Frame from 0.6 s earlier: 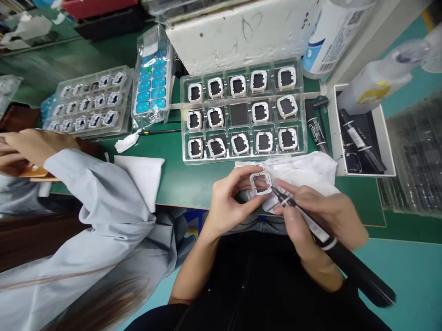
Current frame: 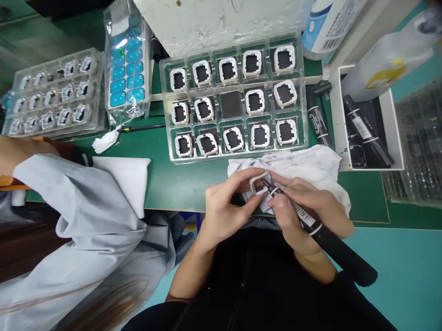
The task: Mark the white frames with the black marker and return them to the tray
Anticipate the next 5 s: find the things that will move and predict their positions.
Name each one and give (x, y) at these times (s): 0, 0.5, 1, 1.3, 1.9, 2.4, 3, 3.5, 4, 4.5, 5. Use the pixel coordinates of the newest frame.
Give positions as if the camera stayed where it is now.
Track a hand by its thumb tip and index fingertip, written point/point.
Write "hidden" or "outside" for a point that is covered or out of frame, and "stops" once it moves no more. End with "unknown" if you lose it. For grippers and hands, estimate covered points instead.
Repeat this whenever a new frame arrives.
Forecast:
black marker: (320, 233) (318, 230) (306, 235) (307, 236) (313, 234) (316, 233) (316, 232) (324, 233) (322, 231) (322, 230) (316, 230)
left hand: (264, 193)/(263, 172) (264, 192)/(264, 172) (264, 192)/(261, 172) (263, 192)/(263, 173) (266, 194)/(264, 172) (266, 196)/(263, 171) (264, 192)/(266, 174) (269, 197)/(264, 171) (272, 199)/(263, 172) (267, 195)/(265, 173) (265, 194)/(266, 173)
right hand: (267, 195)/(265, 200) (272, 194)/(272, 191) (264, 195)/(254, 201) (264, 196)/(258, 202) (270, 194)/(267, 201) (273, 193)/(271, 193) (270, 189)/(269, 196) (273, 195)/(278, 196) (273, 192)/(278, 194) (273, 191)/(276, 191) (273, 189)/(273, 192)

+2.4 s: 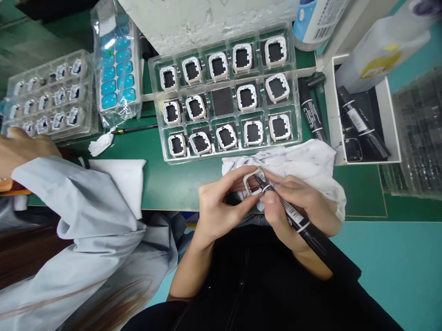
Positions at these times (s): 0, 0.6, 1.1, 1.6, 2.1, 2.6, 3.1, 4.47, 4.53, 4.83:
black marker: (307, 230) (308, 228) (316, 229) (314, 227) (313, 226) (308, 227) (316, 225) (322, 239) (323, 237) (326, 240)
white square frame: (254, 181) (255, 183) (255, 182) (257, 183) (256, 183) (257, 183) (257, 183) (254, 180) (254, 179) (226, 131)
left hand: (261, 193)/(257, 168) (259, 189)/(259, 171) (264, 194)/(258, 168) (267, 196)/(257, 169) (262, 192)/(259, 170) (261, 191)/(260, 170) (267, 196)/(258, 168) (268, 195)/(260, 167) (266, 194)/(257, 165) (239, 147)/(228, 109)
right hand: (266, 190)/(261, 191) (264, 187)/(260, 194) (266, 193)/(270, 193) (266, 189)/(270, 191) (266, 188)/(267, 188) (266, 186)/(265, 189) (267, 189)/(271, 191) (265, 204)/(263, 210) (272, 203)/(269, 206) (284, 208)/(297, 206)

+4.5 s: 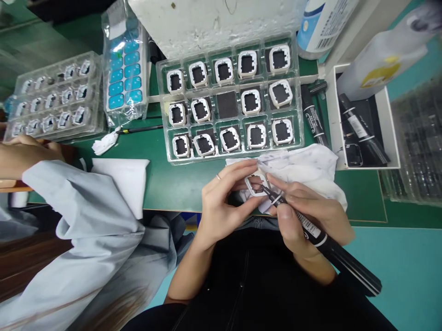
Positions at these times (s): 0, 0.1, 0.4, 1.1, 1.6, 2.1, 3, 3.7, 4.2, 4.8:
black marker: (323, 242) (324, 240) (327, 243) (333, 253) (334, 251) (319, 229) (302, 236) (312, 230) (320, 232) (318, 232)
white square frame: (257, 182) (257, 181) (230, 134) (228, 117) (227, 106) stops
white square frame: (251, 102) (251, 102) (251, 102) (254, 99) (238, 132) (261, 183) stops
left hand: (270, 197)/(262, 170) (268, 196)/(260, 168) (242, 149)/(233, 113) (254, 109)/(254, 92) (257, 140)/(247, 115) (268, 193)/(266, 172) (265, 190)/(267, 173) (265, 191)/(264, 173) (270, 194)/(264, 172) (265, 191)/(263, 173)
right hand: (267, 207)/(265, 212) (274, 205)/(271, 209) (286, 210)/(299, 208) (292, 206)/(312, 212) (290, 207)/(307, 213) (273, 194)/(280, 198) (268, 190)/(266, 196) (272, 191)/(274, 194) stops

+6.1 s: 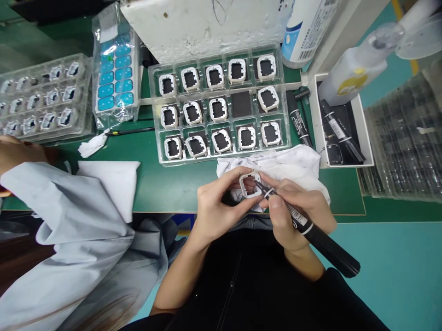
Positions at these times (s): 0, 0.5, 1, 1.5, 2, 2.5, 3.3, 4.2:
black marker: (308, 230) (303, 229) (316, 232) (312, 232) (310, 230) (306, 226) (298, 221) (290, 223)
white square frame: (250, 184) (249, 184) (245, 174) (244, 101) (243, 103) stops
white square frame: (267, 98) (267, 98) (267, 98) (267, 98) (271, 95) (245, 175) (250, 185) (250, 184)
left hand: (262, 195)/(252, 172) (256, 191)/(252, 174) (250, 179)/(240, 158) (250, 104)/(242, 90) (268, 106)/(264, 91) (255, 186)/(250, 159) (252, 189)/(255, 171) (253, 188)/(256, 172)
right hand: (265, 197)/(264, 199) (260, 198)/(264, 199) (270, 199)/(273, 201) (275, 198)/(286, 199) (274, 197)/(284, 198) unknown

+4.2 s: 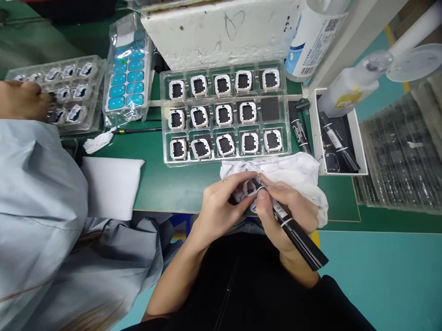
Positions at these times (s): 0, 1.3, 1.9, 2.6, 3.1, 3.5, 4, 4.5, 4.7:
black marker: (289, 225) (296, 225) (301, 224) (305, 227) (316, 234) (311, 233) (309, 231) (309, 231) (315, 235)
white square frame: (251, 187) (252, 186) (252, 186) (253, 188) (255, 134) (272, 107) stops
white square frame: (177, 90) (177, 90) (177, 90) (177, 90) (177, 90) (177, 90) (177, 88) (168, 72) (216, 144)
left hand: (254, 191)/(258, 176) (256, 193)/(258, 177) (254, 193)/(257, 177) (260, 197)/(256, 176) (263, 150)/(258, 123) (267, 104)/(264, 83) (184, 98)/(177, 86) (186, 91)/(181, 70) (232, 151)/(220, 129)
right hand: (260, 191)/(259, 195) (261, 191)/(263, 191) (264, 192)/(267, 196) (266, 197)/(271, 197) (276, 200)/(282, 208) (274, 199)/(285, 202) (273, 198)/(283, 201) (274, 198)/(283, 201) (277, 200)/(287, 204)

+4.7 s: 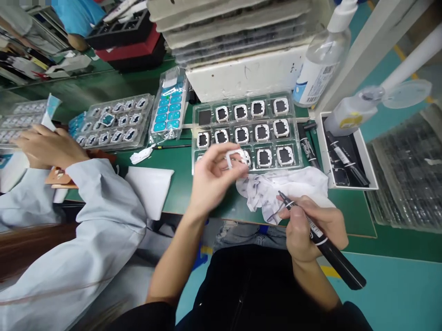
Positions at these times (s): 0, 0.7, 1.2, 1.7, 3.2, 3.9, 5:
black marker: (323, 242) (306, 233) (307, 231) (301, 232) (313, 234) (316, 236) hidden
white square frame: (235, 159) (264, 195) (265, 195) (266, 196) (265, 197) (262, 193) (249, 174)
left hand: (248, 165)/(238, 147) (266, 203)/(268, 186) (266, 202)/(268, 187) (263, 201)/(269, 187) (278, 211)/(265, 186) (271, 203)/(264, 184) (258, 184)/(242, 155)
right hand: (286, 209)/(295, 212) (273, 203)/(275, 202) (272, 202)/(276, 203) (272, 200)/(274, 201) (276, 206)/(276, 206) (283, 213)/(289, 205) unknown

